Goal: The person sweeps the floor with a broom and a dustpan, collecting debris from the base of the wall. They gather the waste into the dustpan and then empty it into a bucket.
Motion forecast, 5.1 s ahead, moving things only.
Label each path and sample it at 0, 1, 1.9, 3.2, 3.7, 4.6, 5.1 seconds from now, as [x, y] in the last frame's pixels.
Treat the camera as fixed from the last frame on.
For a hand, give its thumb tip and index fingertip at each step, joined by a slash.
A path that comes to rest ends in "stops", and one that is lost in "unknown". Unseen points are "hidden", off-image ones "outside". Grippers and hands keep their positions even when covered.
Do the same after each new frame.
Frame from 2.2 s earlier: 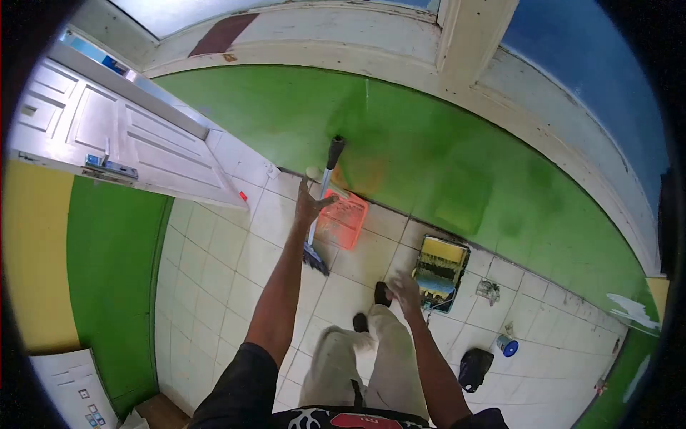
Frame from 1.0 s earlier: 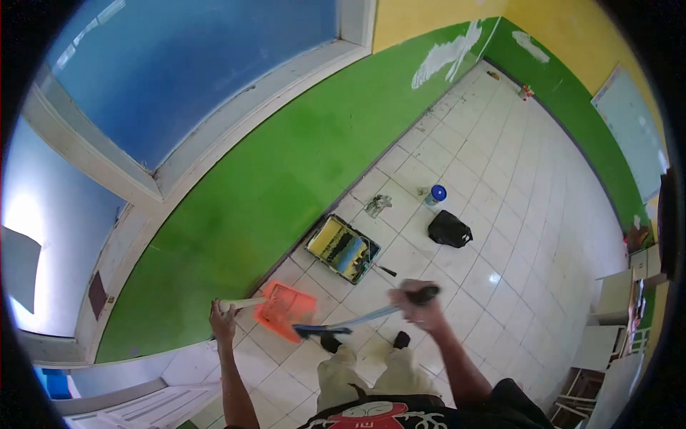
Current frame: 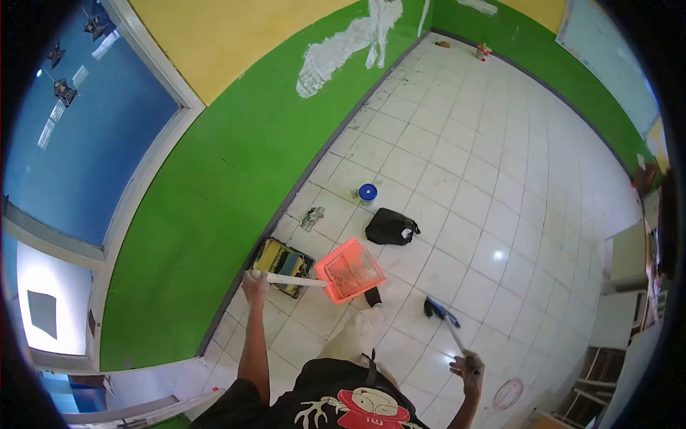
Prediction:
blue broom with long handle: [454, 335] [431, 147] [330, 147] [354, 108] [388, 65] [393, 70] [393, 84]
orange long-handled dustpan: [343, 273] [327, 181] [330, 169] [329, 123] [338, 108] [331, 111] [337, 107]
left hand: [265, 273]/[255, 274] [284, 216]/[278, 222] [325, 203]/[324, 210] [348, 129]/[349, 136] [343, 121]/[342, 127] [322, 124]/[317, 127] [308, 130]/[303, 136]
right hand: [466, 355]/[462, 354] [461, 154]/[455, 153] [357, 125]/[348, 128] [373, 84]/[366, 90] [410, 49]/[405, 51] [417, 58]/[413, 60] [410, 65]/[410, 73]

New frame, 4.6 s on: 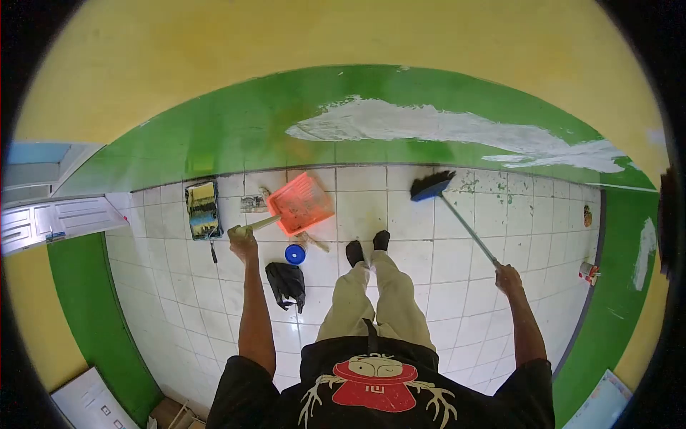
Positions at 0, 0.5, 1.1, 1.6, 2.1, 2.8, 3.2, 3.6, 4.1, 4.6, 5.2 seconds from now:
blue broom with long handle: [468, 231] [401, 273] [362, 256] [455, 249] [502, 242] [524, 261] [548, 264] [551, 278] [567, 245] [558, 237] [594, 234]
orange long-handled dustpan: [296, 206] [318, 204] [295, 206] [339, 201] [405, 207] [470, 212] [486, 208] [498, 201] [493, 195] [504, 192] [510, 190]
left hand: [249, 227]/[237, 227] [221, 224]/[215, 222] [186, 248]/[183, 246] [269, 205]/[259, 204] [346, 205]/[333, 202] [423, 213]/[413, 210] [449, 202]/[441, 198] [469, 196]/[463, 191] [464, 199]/[461, 201] [478, 194]/[474, 196] [495, 197]/[486, 194]
right hand: [497, 273]/[495, 264] [427, 314]/[422, 306] [388, 281]/[384, 279] [473, 289]/[467, 285] [502, 272]/[498, 268] [522, 299]/[520, 291] [546, 301]/[543, 296] [540, 285]/[541, 286] [564, 270]/[562, 268] [556, 260]/[554, 258] [586, 245]/[585, 244]

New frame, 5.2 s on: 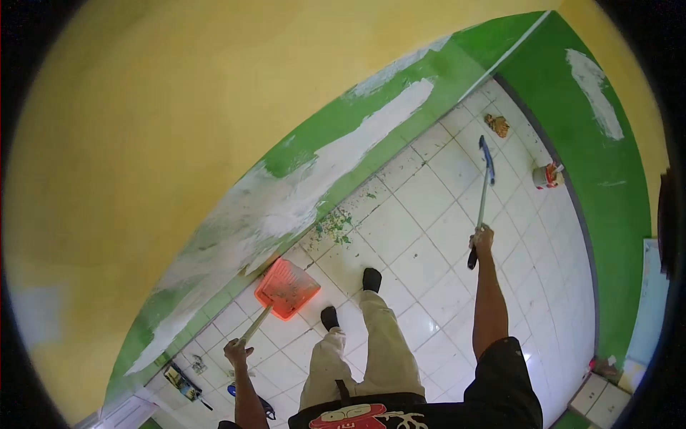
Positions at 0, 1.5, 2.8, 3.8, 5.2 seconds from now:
blue broom with long handle: [483, 198] [341, 312] [319, 334] [370, 338] [379, 369]
orange long-handled dustpan: [284, 291] [257, 317] [255, 317] [252, 323] [260, 347]
left hand: [243, 341]/[239, 339] [234, 340]/[232, 341] [244, 331]/[241, 333] [229, 347]/[226, 346] [224, 367]/[220, 366]
right hand: [477, 227]/[475, 227] [363, 355]/[367, 343] [341, 373]/[340, 368] [383, 384]/[388, 372] [388, 405]/[391, 392]

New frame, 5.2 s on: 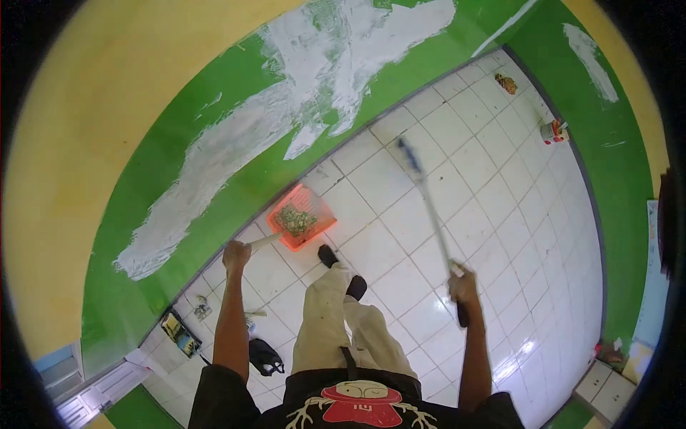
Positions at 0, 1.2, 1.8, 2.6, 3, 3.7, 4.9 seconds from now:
blue broom with long handle: [437, 226] [353, 193] [279, 274] [282, 258] [277, 278] [274, 267] [265, 275]
orange long-handled dustpan: [297, 220] [244, 235] [238, 237] [240, 236] [236, 240] [226, 263] [230, 285]
left hand: [247, 246]/[242, 249] [218, 259]/[216, 264] [221, 247]/[217, 249] [224, 245]/[219, 249] [219, 256]/[216, 260] [199, 293]/[197, 298] [214, 316]/[215, 321]
right hand: [451, 276]/[451, 262] [355, 230]/[358, 223] [304, 319]/[307, 307] [309, 316]/[307, 300] [302, 320]/[305, 311] [310, 312]/[311, 300] [296, 314]/[294, 304]

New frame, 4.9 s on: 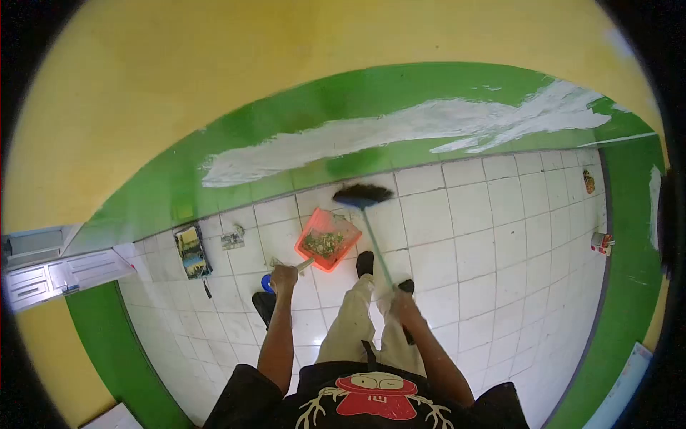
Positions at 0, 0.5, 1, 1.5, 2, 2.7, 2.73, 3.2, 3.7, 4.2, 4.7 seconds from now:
blue broom with long handle: [378, 252] [424, 244] [356, 277] [353, 278] [351, 279] [469, 319] [459, 321] [435, 341] [364, 325] [415, 331] [494, 379]
orange long-handled dustpan: [325, 242] [327, 242] [310, 235] [300, 238] [300, 240] [338, 249] [341, 250] [356, 257] [348, 261] [362, 267] [452, 290]
left hand: [290, 268]/[284, 273] [292, 266]/[283, 269] [268, 256]/[259, 258] [257, 261]/[250, 263] [258, 262]/[251, 265] [285, 270]/[274, 261] [288, 269]/[278, 261] [302, 262]/[294, 250] [307, 263]/[298, 255] [326, 248]/[317, 242] [413, 262]/[405, 265]
right hand: [396, 303]/[396, 292] [433, 297]/[437, 285] [383, 324]/[383, 313] [378, 320]/[378, 311] [370, 323]/[372, 312] [457, 340]/[460, 333] [445, 348]/[450, 340] [431, 380]/[432, 369] [363, 359]/[363, 351] [399, 363]/[405, 353] [465, 399]/[466, 394]

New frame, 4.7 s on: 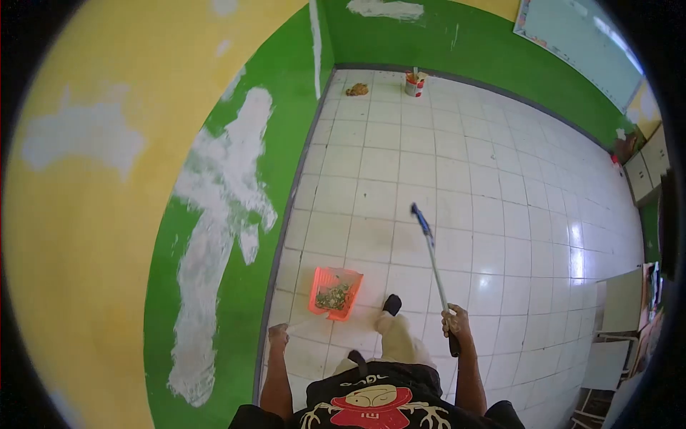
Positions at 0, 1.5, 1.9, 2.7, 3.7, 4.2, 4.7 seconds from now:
blue broom with long handle: [436, 273] [437, 86] [408, 49] [369, 40] [340, 44] [335, 62] [341, 58]
orange long-handled dustpan: [333, 296] [367, 105] [358, 83] [343, 59] [340, 71] [353, 76] [355, 74]
left hand: [285, 323]/[287, 328] [335, 113]/[335, 118] [336, 91]/[338, 94] [332, 65]/[334, 69] [357, 72]/[358, 76] [379, 75]/[379, 80] [380, 71]/[381, 76]
right hand: [442, 313]/[445, 308] [447, 95]/[449, 97] [418, 53]/[420, 57] [385, 40]/[384, 41] [355, 35]/[350, 37] [347, 52]/[342, 55] [354, 42]/[349, 46]

